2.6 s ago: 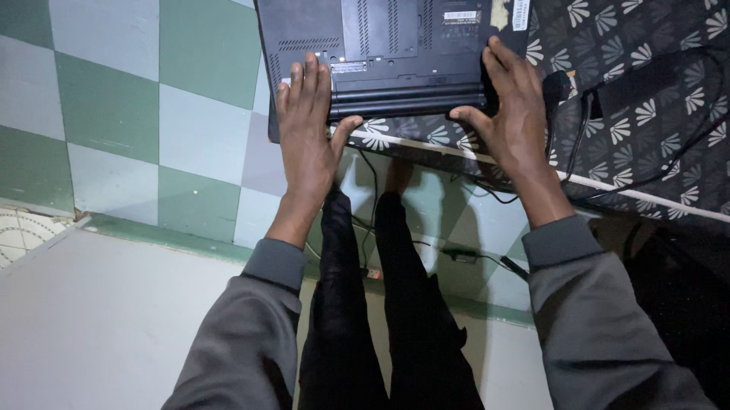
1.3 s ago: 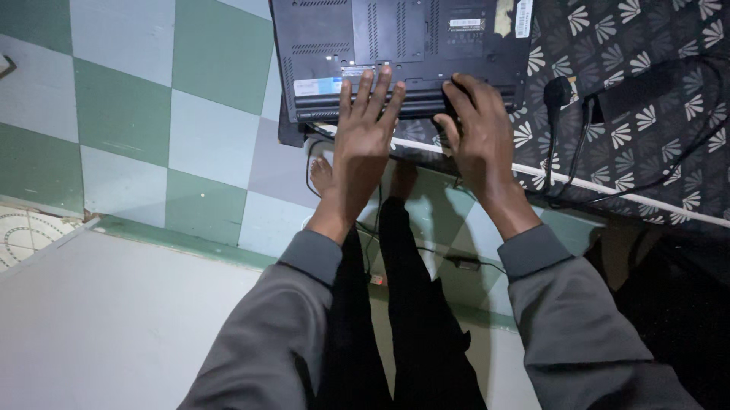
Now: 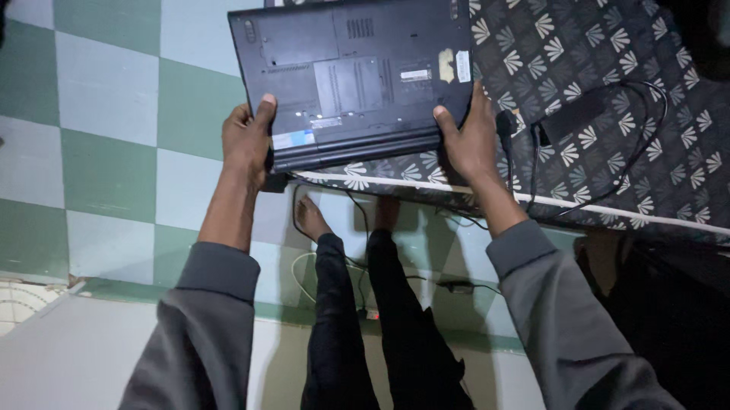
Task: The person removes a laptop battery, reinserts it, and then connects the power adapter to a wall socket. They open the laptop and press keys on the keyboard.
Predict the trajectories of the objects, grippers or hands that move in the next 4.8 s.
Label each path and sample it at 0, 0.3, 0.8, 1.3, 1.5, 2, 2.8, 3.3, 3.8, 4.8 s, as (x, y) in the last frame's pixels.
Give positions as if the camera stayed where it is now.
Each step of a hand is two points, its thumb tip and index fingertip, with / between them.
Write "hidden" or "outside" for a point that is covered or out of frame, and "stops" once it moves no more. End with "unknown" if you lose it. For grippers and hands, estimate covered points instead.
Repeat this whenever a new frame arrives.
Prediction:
black laptop: (356, 80) (382, 128) (465, 120) (513, 125) (412, 152) (377, 154) (398, 150) (391, 159) (389, 139) (375, 121)
left hand: (272, 99)/(274, 109) (325, 150)/(305, 156) (507, 159)/(465, 161) (374, 209)/(350, 203) (298, 189)/(281, 189) (303, 186)/(269, 174) (362, 130)/(328, 110) (352, 153)/(316, 137) (338, 186)/(315, 178) (452, 205)/(459, 189)
right hand: (440, 110)/(482, 80) (404, 203)/(425, 149) (474, 205)/(506, 172) (541, 186)/(561, 160) (468, 197)/(464, 172) (428, 193)/(418, 203) (448, 189)/(427, 204) (446, 192)/(437, 201) (448, 176)/(455, 158) (441, 161)/(427, 157)

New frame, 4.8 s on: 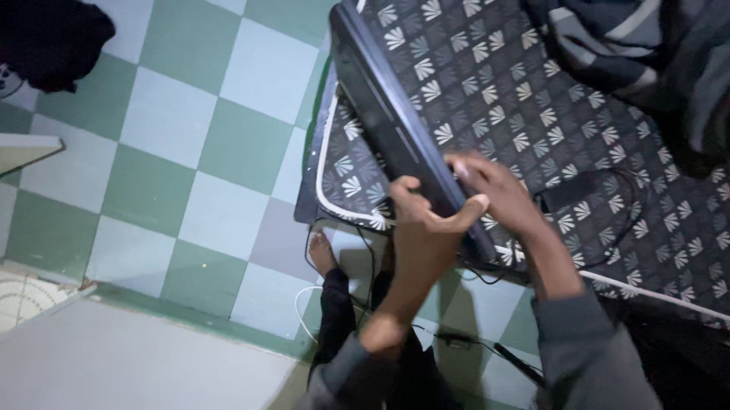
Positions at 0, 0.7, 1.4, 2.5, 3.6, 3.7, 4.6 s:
black laptop: (401, 128) (416, 127) (453, 146) (488, 180) (479, 148) (480, 141) (465, 129)
left hand: (469, 212)/(479, 195) (411, 60)/(328, 6) (384, 99)/(295, 66) (393, 180)/(358, 154) (398, 37)/(367, 39) (408, 7)/(379, 10) (345, 57)/(368, 56)
right hand: (460, 171)/(447, 167) (463, 205)/(464, 179) (569, 154)/(587, 134) (562, 200)/(592, 170) (528, 245)/(546, 230) (537, 242)/(550, 229) (542, 202)/(538, 202)

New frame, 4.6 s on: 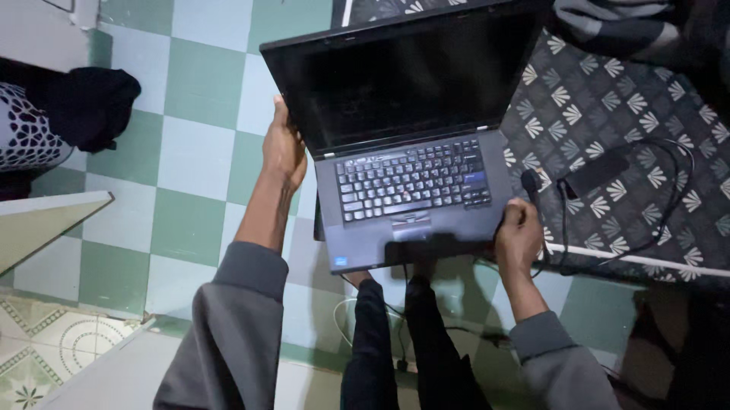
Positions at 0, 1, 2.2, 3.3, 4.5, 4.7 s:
black laptop: (405, 146) (414, 112) (394, 124) stops
black adapter mains plug with cord: (530, 181) (530, 181) (569, 221) (361, 349) (382, 335) (384, 332)
white power strip: (400, 360) (400, 360) (400, 360) (400, 360) (376, 343) (375, 337)
left hand: (274, 97)/(304, 90) (338, 159)/(323, 127) (479, 246)/(475, 225) (361, 350)/(357, 340) (365, 331)/(359, 332) (370, 330)/(364, 333)
right hand: (512, 202)/(510, 202) (493, 173)/(534, 158) (504, 257)/(499, 252) (339, 360)/(329, 345) (341, 345)/(365, 357) (343, 340)/(366, 355)

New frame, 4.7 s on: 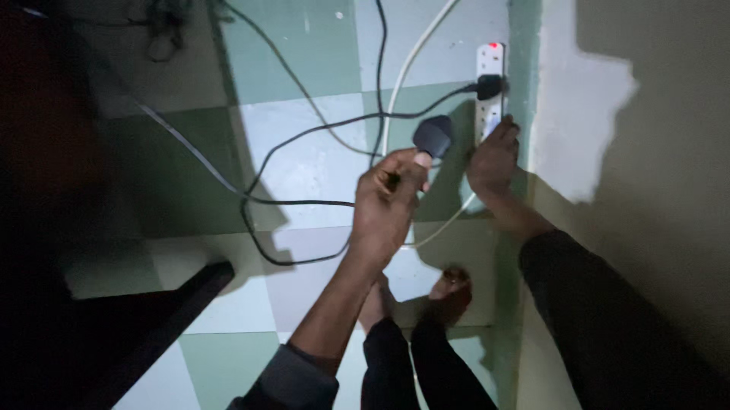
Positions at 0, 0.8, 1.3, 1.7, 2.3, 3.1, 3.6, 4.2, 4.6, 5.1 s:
black adapter mains plug with cord: (432, 136) (607, 195) hidden hidden hidden hidden hidden hidden hidden (645, 200)
white power strip: (489, 97) (564, 72) outside outside outside outside outside outside (695, 139) (497, 119)
left hand: (423, 159)/(430, 167) (482, 172)/(482, 216) (647, 105)/(535, 171) outside/(592, 177) outside/(594, 166) outside/(698, 183) outside/(699, 182) (717, 230)/(625, 168) (633, 221)/(584, 184) (501, 176)/(452, 153)
right hand: (472, 148)/(513, 118) (483, 176)/(525, 126) (581, 241)/(645, 135) (593, 255)/(644, 153) (584, 254)/(622, 168) (591, 259)/(612, 176) (569, 245)/(583, 180) (557, 260)/(564, 197) (534, 255)/(544, 194) (432, 194)/(479, 158)

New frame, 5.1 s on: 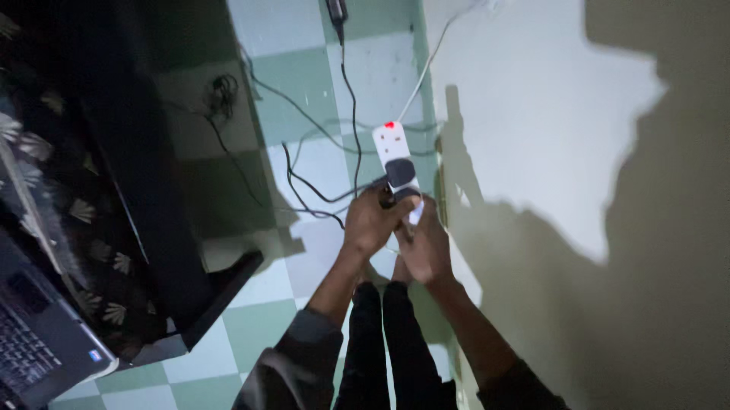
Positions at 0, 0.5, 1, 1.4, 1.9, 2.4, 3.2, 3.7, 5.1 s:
black adapter mains plug with cord: (406, 199) (428, 166) (441, 135) (442, 175) stops
white power strip: (400, 174) (443, 145) (456, 116) (451, 111) (436, 175) stops
thin black charger cable with connector: (220, 96) (220, 96) (220, 96) (220, 96) (220, 96) (220, 96) (220, 96) (200, 102) outside
left hand: (416, 202)/(396, 197) (403, 238)/(388, 224) (401, 235)/(391, 225) (390, 233)/(380, 220) (346, 209)/(370, 197) (224, 314)/(264, 269) (50, 353)/(91, 315) (140, 322)/(170, 296) outside
right hand: (397, 224)/(420, 195) (420, 180)/(440, 170) (445, 151)/(471, 132) (447, 150)/(467, 132) (369, 231)/(370, 201) (218, 318)/(218, 267) (230, 236)/(233, 219) (242, 99)/(211, 48) (182, 288)/(187, 272)

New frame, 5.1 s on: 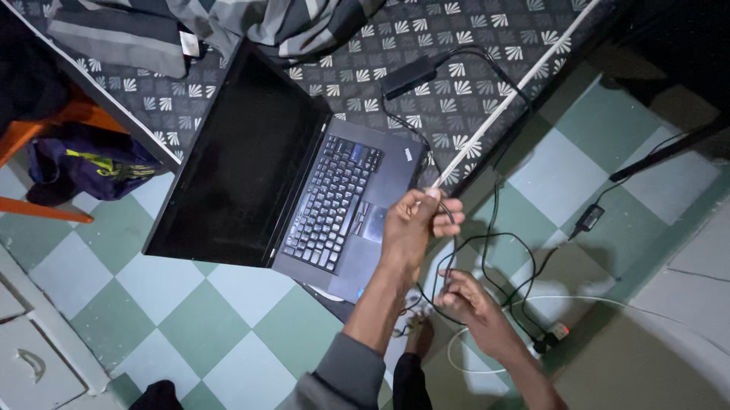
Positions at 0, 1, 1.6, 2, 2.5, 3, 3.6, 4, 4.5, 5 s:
black laptop: (291, 182) (291, 182) (291, 182) (291, 182) (291, 182) (291, 182) (291, 182) (291, 182) (360, 222) (395, 213)
thin black charger cable with connector: (428, 290) (467, 306) (415, 317) (429, 324) (407, 341) (357, 312) (366, 313) (355, 317) (340, 324) (339, 324)
left hand: (435, 190)/(445, 194) (456, 299)/(459, 306) (507, 314)/(491, 276) (387, 332)/(397, 319) (379, 329)/(387, 323) (340, 336)/(345, 327) (350, 323)/(349, 324) (340, 321)/(342, 315) (329, 320)/(331, 315) (332, 319)/(334, 315)
right hand: (451, 293)/(438, 279) (418, 277)/(411, 257) (412, 275)/(398, 267) (448, 289)/(420, 276) (421, 314)/(399, 317) (447, 279)/(431, 286) (389, 319)/(397, 303) (388, 292)/(395, 292) (278, 240)/(272, 217) (441, 283)/(403, 282)

